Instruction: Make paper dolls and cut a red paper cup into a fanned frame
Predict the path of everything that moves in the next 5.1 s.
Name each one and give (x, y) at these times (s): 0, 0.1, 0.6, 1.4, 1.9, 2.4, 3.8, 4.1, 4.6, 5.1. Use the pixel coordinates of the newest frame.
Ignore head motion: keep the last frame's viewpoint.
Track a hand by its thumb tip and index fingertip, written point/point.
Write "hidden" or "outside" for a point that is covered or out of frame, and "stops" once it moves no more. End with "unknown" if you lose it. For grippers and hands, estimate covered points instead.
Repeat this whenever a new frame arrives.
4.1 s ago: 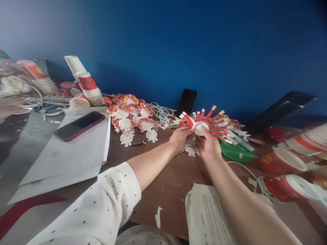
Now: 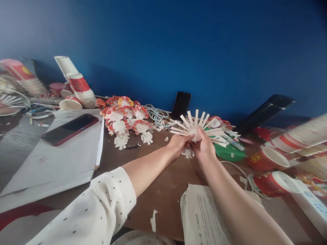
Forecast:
paper cup cut into a fan: (195, 132) (195, 132) (188, 124) (176, 121) (176, 122) stops
thin wooden stick: hidden hidden hidden (203, 159) (203, 159) (203, 159) (203, 159) (203, 159) (200, 153) (215, 130)
white paper doll cutout: (189, 153) (189, 153) (189, 153) (187, 152) (190, 148) (192, 146) (191, 142) stops
left hand: (195, 134)/(191, 138) (195, 134)/(191, 137) (186, 125)/(183, 128) (175, 122)/(175, 124) (175, 122)/(175, 125) (176, 122)/(175, 125) (176, 123)/(177, 125) (175, 123)/(176, 126) (175, 124)/(177, 128) (177, 124)/(179, 125)
right hand: (200, 126)/(198, 128) (200, 126)/(197, 128) (196, 126)/(196, 126) (182, 144)/(185, 136) (187, 142)/(189, 138) (187, 139)/(187, 138) (207, 141)/(208, 140) (206, 142)/(208, 143) (207, 159)/(206, 156) (210, 149)/(214, 155)

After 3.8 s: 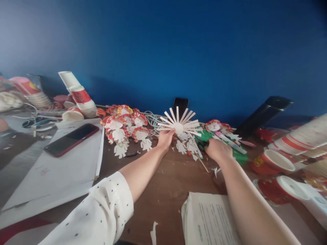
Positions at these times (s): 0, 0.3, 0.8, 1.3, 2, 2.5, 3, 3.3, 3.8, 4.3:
paper cup cut into a fan: (178, 127) (176, 127) (177, 128) (177, 127) (180, 125) (186, 127) (184, 128) (184, 131) (181, 140) (179, 141)
thin wooden stick: (202, 163) (202, 163) (200, 159) (212, 136) (179, 141) (186, 140) (190, 143) (198, 150) (210, 178) (210, 178)
left hand: (175, 128)/(176, 131) (174, 128)/(175, 132) (174, 130)/(177, 133) (175, 129)/(178, 130) (178, 127)/(179, 129) (184, 130)/(183, 130) (182, 130)/(181, 130) (183, 133)/(181, 133) (177, 145)/(176, 143) (220, 161)/(217, 169)
right hand: (207, 146)/(208, 145) (207, 147)/(208, 147) (208, 165)/(208, 161) (209, 155)/(214, 161) (182, 156)/(182, 159) (186, 149)/(187, 157) (188, 150)/(188, 157) (186, 151)/(187, 154) (194, 148)/(195, 155) (222, 135)/(217, 133)

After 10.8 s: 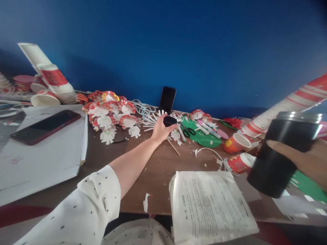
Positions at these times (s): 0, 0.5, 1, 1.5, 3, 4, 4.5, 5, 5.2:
black thermos bottle: (282, 155) (186, 146) (182, 143) (177, 156) (232, 110) stops
black thermos lid: (170, 121) (162, 108) (170, 104) (191, 112) (247, 96) (248, 93) stops
left hand: (177, 124)/(167, 114) (158, 103)/(165, 107) (176, 105)/(178, 102) (188, 113)/(200, 103) (181, 134)/(180, 138) (174, 124)/(174, 124) (167, 119)/(168, 118) (169, 121)/(171, 120) (169, 121)/(171, 120)
right hand: (264, 137)/(271, 145) (176, 135)/(179, 129) (172, 133)/(177, 126) (177, 152)/(174, 132) (223, 107)/(243, 109) (171, 102)/(184, 97) (158, 104)/(176, 100) (158, 105)/(173, 101) (158, 105)/(173, 101)

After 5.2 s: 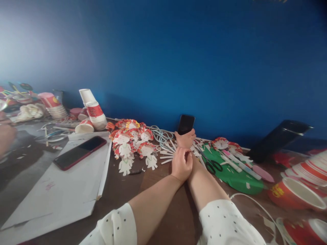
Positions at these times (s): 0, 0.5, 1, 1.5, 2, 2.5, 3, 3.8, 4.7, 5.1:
right hand: (176, 132)/(192, 129) (176, 132)/(192, 129) (175, 131)/(193, 128) (181, 125)/(198, 124) (186, 132)/(187, 129) (185, 130)/(186, 133) unknown

